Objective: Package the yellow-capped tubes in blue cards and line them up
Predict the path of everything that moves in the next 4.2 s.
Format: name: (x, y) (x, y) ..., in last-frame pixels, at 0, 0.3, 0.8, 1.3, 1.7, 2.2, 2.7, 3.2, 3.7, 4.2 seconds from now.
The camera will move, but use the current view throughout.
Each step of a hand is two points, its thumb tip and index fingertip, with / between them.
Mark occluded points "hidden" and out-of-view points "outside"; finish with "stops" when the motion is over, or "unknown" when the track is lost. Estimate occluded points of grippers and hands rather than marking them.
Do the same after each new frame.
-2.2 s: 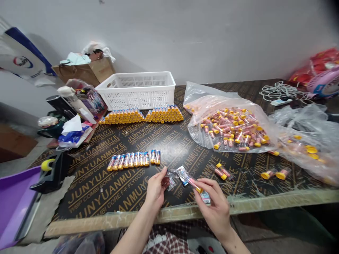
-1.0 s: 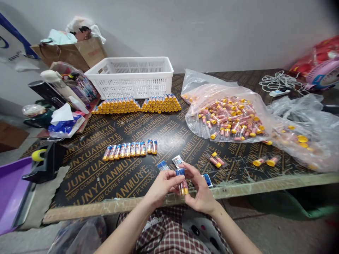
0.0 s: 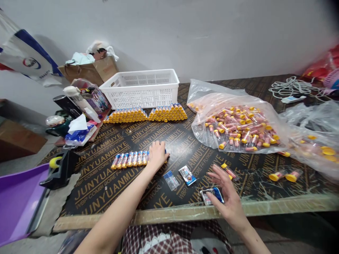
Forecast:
yellow-capped tube: (224, 175) (224, 175) (223, 179) (207, 176) (194, 178) (184, 185) (184, 190) (189, 199) (186, 197) (157, 156)
blue card sleeve: (171, 181) (171, 181) (169, 180) (171, 175) (171, 173) (169, 172) (181, 181) (187, 191) (185, 190) (156, 153)
left hand: (167, 153)/(164, 147) (169, 152)/(162, 146) (167, 177)/(166, 178) (172, 174)/(169, 171) (171, 170)/(170, 170) (167, 167)/(166, 171) (188, 186)/(187, 181) (193, 192)/(192, 194) (191, 190)/(190, 193) (161, 153)/(157, 150)
right hand: (209, 189)/(214, 169) (219, 176)/(219, 165) (218, 176)/(221, 174) (206, 177)/(209, 172) (201, 188)/(199, 179) (193, 198)/(188, 188) (192, 198)/(192, 176) (195, 209)/(187, 179) (192, 208)/(187, 176) (172, 150)/(172, 144)

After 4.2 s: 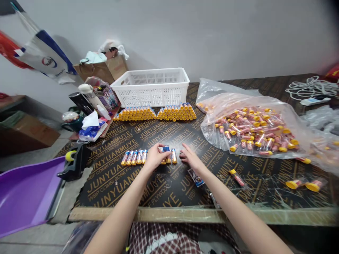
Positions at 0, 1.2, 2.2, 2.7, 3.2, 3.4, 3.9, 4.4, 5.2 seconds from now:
stack of blue card sleeves: (197, 179) (203, 180) (205, 184) (218, 189) (209, 183) (208, 187) (205, 195) stops
stack of blue card sleeves: (215, 200) (215, 200) (215, 200) (215, 200) (215, 200) (215, 200) (222, 200) (205, 183) (207, 181)
yellow-capped tube: (296, 183) (296, 183) (296, 183) (296, 183) (296, 183) (296, 183) (296, 183) (296, 183) (236, 178)
left hand: (172, 152)/(167, 149) (208, 195)/(203, 170) (202, 177)/(199, 178) (214, 181)/(211, 181) (205, 177)/(199, 174) (205, 182)/(198, 177) (200, 186)/(194, 181) (196, 184)/(194, 189) (192, 175)/(187, 173)
right hand: (183, 150)/(182, 144) (230, 177)/(228, 168) (316, 149)/(312, 143) (213, 186)/(212, 188) outside (331, 202)/(335, 196) (227, 201)/(231, 195) (208, 182)/(208, 180) (240, 182)/(239, 175)

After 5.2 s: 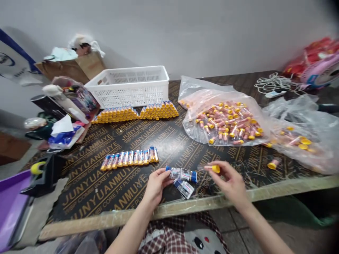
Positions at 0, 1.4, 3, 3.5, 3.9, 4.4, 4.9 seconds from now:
yellow-capped tube: (212, 168) (177, 189) (148, 154) stops
blue card sleeve: (173, 172) (175, 180) (148, 152) stops
yellow-capped tube: (274, 164) (274, 164) hidden (205, 172) (207, 172) (191, 178) (178, 184)
blue card sleeve: hidden hidden hidden (182, 184) (180, 181) (170, 172) (170, 175)
left hand: (172, 171)/(168, 169) (178, 180)/(179, 180) (150, 148)/(145, 150) (177, 180)/(175, 184) (176, 177)/(171, 179) (166, 167)/(166, 170) (170, 170)/(169, 169)
right hand: (214, 171)/(213, 165) (183, 195)/(179, 171) unknown

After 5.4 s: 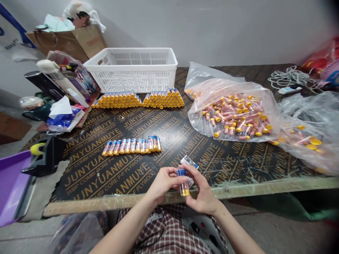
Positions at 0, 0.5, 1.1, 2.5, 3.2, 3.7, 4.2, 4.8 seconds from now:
yellow-capped tube: (184, 186) (183, 186) (146, 147) (145, 144) stops
blue card sleeve: (183, 178) (182, 177) (146, 144) stops
handful of yellow-capped tubes: hidden hidden (221, 131) (223, 131) (230, 169) stops
handful of yellow-capped tubes: hidden hidden hidden (232, 116) (238, 116) (229, 112) (227, 142) (233, 158)
left hand: (189, 179)/(186, 176) (188, 180)/(183, 176) (155, 145)/(148, 142) (184, 172)/(181, 172) (185, 173)/(179, 173) unknown
right hand: (189, 194)/(184, 166) (189, 195)/(184, 166) (192, 170)/(203, 146) (213, 137)/(217, 134) (230, 115)/(239, 110) (223, 109)/(228, 107) (219, 135)/(222, 131) (223, 167)/(220, 148)

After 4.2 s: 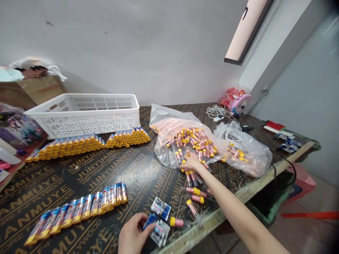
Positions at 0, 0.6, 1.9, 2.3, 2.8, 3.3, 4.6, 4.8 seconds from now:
handful of yellow-capped tubes: (191, 169) (196, 186) stops
yellow-capped tube: hidden hidden (170, 196) (160, 225) (147, 237) (147, 249) (96, 202) (95, 202)
blue card sleeve: hidden hidden (142, 221) (137, 221) (136, 225) (144, 234) (96, 198) (96, 198)
left hand: (153, 223)/(151, 224) (151, 221)/(150, 225) (141, 218)/(136, 216) (131, 217)/(132, 221) (133, 219)/(132, 219) (147, 234)/(153, 232) (102, 191)/(92, 191) (109, 196)/(107, 200)
right hand: (183, 164)/(185, 159) (190, 200)/(185, 178) (170, 196)/(167, 188) (168, 237)/(165, 226) (160, 245)/(150, 240) (157, 253)/(151, 216) (171, 223)/(173, 196) (174, 216)/(172, 202)

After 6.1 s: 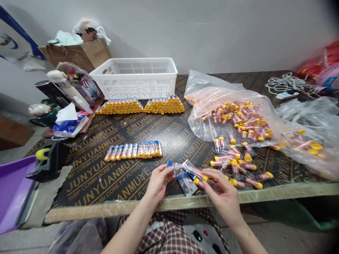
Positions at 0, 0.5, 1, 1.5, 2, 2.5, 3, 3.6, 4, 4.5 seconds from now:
yellow-capped tube: (198, 174) (192, 178) (184, 184) (188, 192) (187, 191) (157, 166) (137, 149) stops
blue card sleeve: (175, 168) (175, 168) (175, 168) (186, 183) (185, 183) (157, 162) (137, 147) stops
yellow-capped tube: (200, 183) (200, 183) (200, 183) (200, 183) (200, 183) (200, 183) (201, 184) (207, 177) (198, 178) (187, 180)
blue card sleeve: hidden hidden hidden hidden hidden hidden (186, 182) (185, 179) (177, 168) (178, 171)
left hand: (176, 168)/(173, 166) (170, 164)/(170, 168) (181, 173)/(178, 166) (191, 185)/(191, 191) (190, 186)/(190, 191) unknown
right hand: (205, 181)/(202, 175) (199, 190)/(195, 180) (193, 191)/(187, 184) (192, 200)/(190, 171) (190, 200)/(190, 170) (203, 183)/(211, 161) (204, 186)/(197, 171) (207, 181)/(205, 176) (203, 187)/(201, 178) (196, 191)/(190, 182)

